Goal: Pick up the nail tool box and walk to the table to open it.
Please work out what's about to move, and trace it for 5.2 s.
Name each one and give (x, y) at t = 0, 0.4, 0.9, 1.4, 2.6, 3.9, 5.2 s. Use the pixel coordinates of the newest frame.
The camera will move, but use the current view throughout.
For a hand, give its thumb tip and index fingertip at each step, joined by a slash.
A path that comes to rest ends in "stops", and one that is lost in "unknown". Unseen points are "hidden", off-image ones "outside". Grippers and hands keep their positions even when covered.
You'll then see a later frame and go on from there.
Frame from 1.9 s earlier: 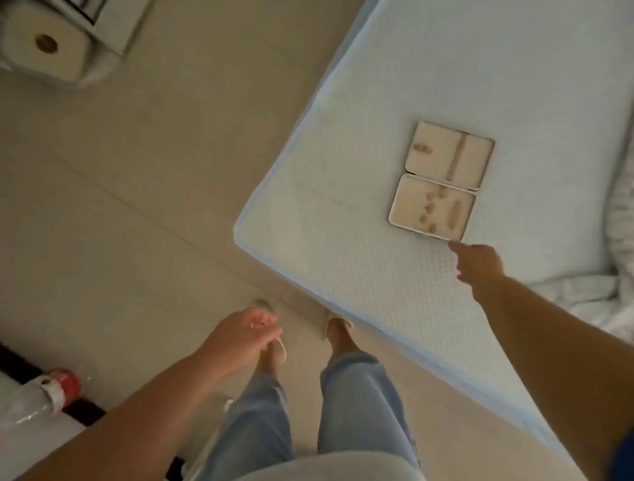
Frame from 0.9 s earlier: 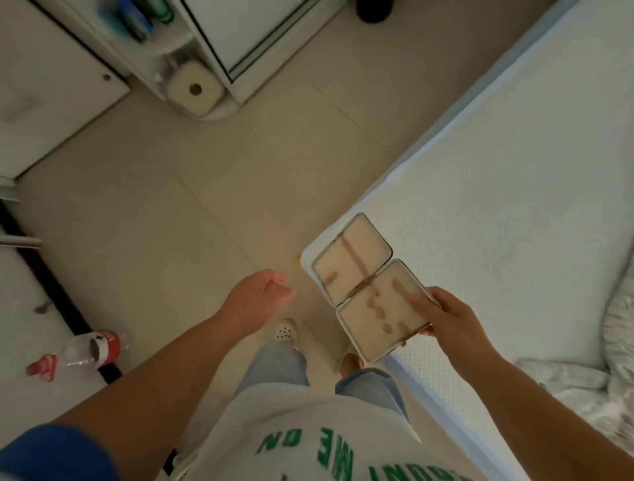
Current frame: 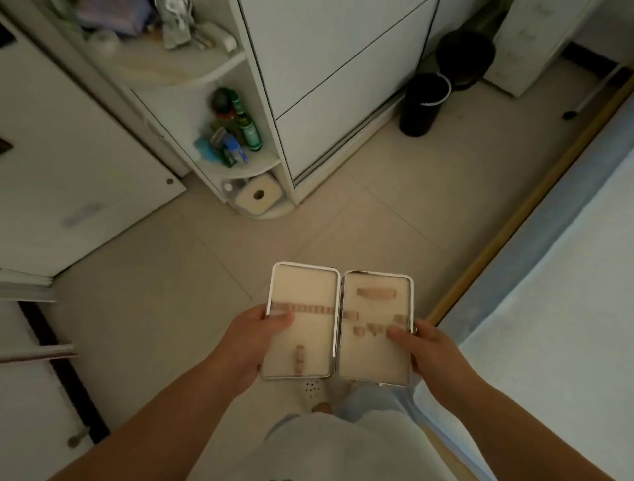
hinged manicure case: (339, 323) (397, 201) (507, 77) outside outside outside outside
left hand: (292, 314)/(299, 313) (362, 178)/(371, 173) (478, 53)/(482, 54) outside outside outside outside
right hand: (387, 329)/(380, 322) (433, 223)/(431, 217) (536, 102)/(534, 98) outside/(629, 22) outside outside outside

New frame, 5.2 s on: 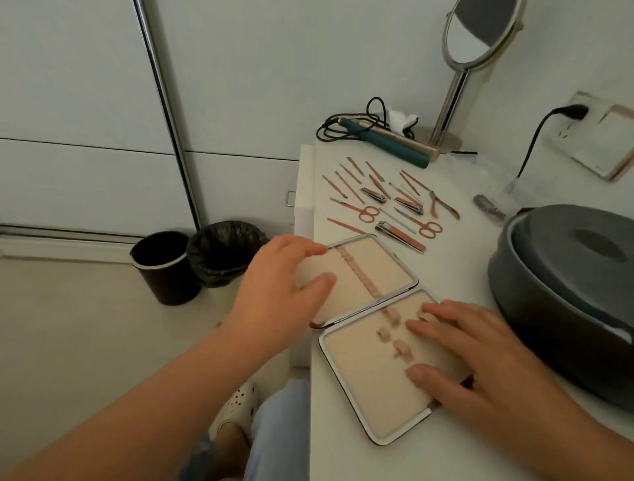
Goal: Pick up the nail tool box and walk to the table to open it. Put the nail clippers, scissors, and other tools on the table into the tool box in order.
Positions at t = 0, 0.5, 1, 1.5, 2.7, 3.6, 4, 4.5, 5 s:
rose-gold cuticle nipper: (439, 203) (439, 203) (439, 203) (434, 200) (348, 348) (485, 383) (434, 371) (414, 375) (412, 369)
left hand: (333, 270)/(331, 242) (357, 305)/(364, 271) (355, 307)/(366, 275) (354, 305)/(363, 270) (359, 334)/(392, 349) (388, 446)/(391, 316) (381, 365)/(393, 355) stops
right hand: (408, 377)/(392, 321) (407, 353)/(394, 308) (427, 192)/(434, 197) (432, 205)/(439, 209) (335, 415)/(355, 363) (500, 426)/(519, 413) (452, 413)/(459, 380) (458, 435)/(425, 347) (457, 420)/(436, 381)

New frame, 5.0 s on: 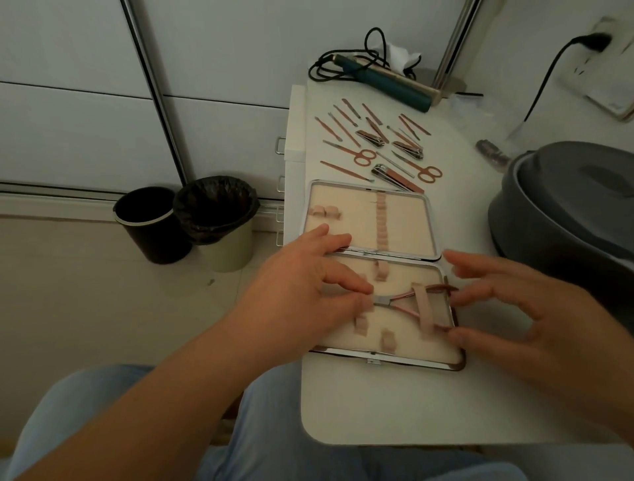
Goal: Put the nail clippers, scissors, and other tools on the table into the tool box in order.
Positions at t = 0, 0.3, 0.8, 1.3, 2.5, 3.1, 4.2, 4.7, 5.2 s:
large nail clipper: (397, 178) (397, 178) (397, 178) (397, 178) (389, 176) (391, 268) (367, 281) (392, 280) (395, 280)
left hand: (378, 301)/(388, 290) (377, 300)/(387, 293) (381, 300)/(388, 295) (390, 300)/(394, 296) (348, 274)/(363, 264) (417, 293)/(410, 230) (375, 284)/(380, 262) (401, 284)/(396, 251) (358, 285)/(367, 265)
right hand: (453, 349)/(432, 315) (442, 348)/(438, 349) (427, 333)/(434, 338) (423, 322)/(410, 299) (394, 174)/(397, 178) (398, 276)/(378, 264) (410, 277)/(407, 276) (400, 287)/(392, 276) (392, 292)/(383, 285)

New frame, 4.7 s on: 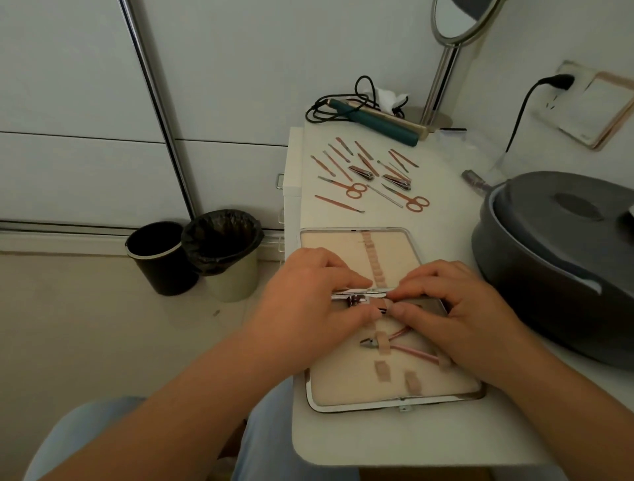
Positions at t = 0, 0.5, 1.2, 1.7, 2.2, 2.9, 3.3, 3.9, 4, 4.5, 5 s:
large nail clipper: (378, 304) (381, 305) (376, 291) stops
small pink scissors: (349, 187) (349, 187) (349, 187) (347, 187) (337, 181) (309, 308) (323, 289) (317, 294) (311, 301) (336, 297) (359, 305)
left hand: (385, 308)/(381, 277) (346, 310)/(355, 291) (346, 288)/(348, 267) (336, 287)/(340, 273) (332, 282)/(341, 273) (319, 283)/(322, 308) (319, 293)/(320, 266) (315, 288)/(323, 281) (310, 294)/(316, 288) (328, 285)/(337, 276) (361, 295)/(359, 289)
right hand: (385, 311)/(378, 301) (377, 315)/(369, 310) (345, 185)/(349, 181) (341, 197)/(363, 178) (331, 180)/(343, 175) (313, 252)/(319, 235) (364, 269)/(366, 277) (397, 271)/(398, 277) (401, 274)/(399, 279) (397, 281)/(396, 285) (392, 286)/(395, 287)

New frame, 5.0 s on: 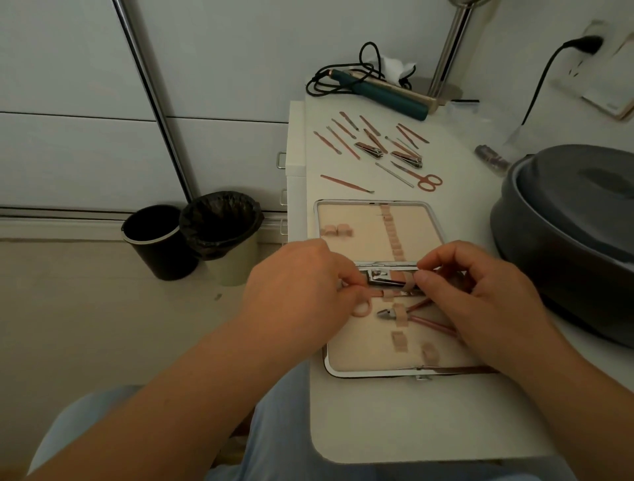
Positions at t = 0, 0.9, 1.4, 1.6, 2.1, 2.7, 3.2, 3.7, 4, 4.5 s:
small pink scissors: (376, 293) (360, 291) stops
small pink scissors: (422, 178) (422, 178) (422, 178) (422, 178) (423, 180) (368, 235) (350, 288) (358, 296) (325, 332) (358, 337)
left hand: (377, 282)/(374, 275) (324, 265)/(332, 255) (324, 258)/(340, 247) (323, 260)/(344, 251) (322, 261)/(344, 247) (365, 259)/(375, 241) (345, 284)/(357, 281) (355, 304)/(357, 298) (320, 334)/(318, 337) (360, 333)/(354, 342)
right hand: (411, 273)/(414, 273) (392, 272)/(393, 278) (387, 189)/(382, 188) (407, 172)/(413, 170) (430, 179)/(435, 182) (352, 244)/(341, 257) (380, 257)/(381, 270) (414, 283)/(411, 298) (432, 289)/(430, 290) (430, 301)/(428, 297)

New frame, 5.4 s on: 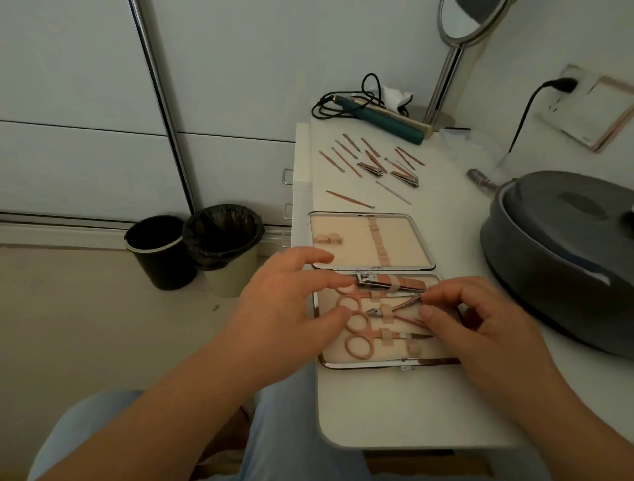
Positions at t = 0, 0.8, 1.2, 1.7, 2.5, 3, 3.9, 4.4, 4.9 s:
rose-gold tweezers: (375, 162) (375, 162) (372, 161) (383, 158) (424, 322) (446, 343) (421, 345) (407, 349) (406, 350)
left hand: (354, 306)/(365, 278) (330, 268)/(343, 261) (324, 263)/(336, 255) (324, 265)/(337, 255) (379, 335)/(379, 275) (400, 373)/(368, 267) stops
right hand: (416, 309)/(416, 310) (387, 159)/(390, 170) (374, 157)/(387, 160) (375, 153)/(388, 161) (448, 328)/(435, 334) (466, 346)/(449, 351) (434, 345)/(431, 347) (430, 351)/(415, 349) (438, 354)/(419, 353)

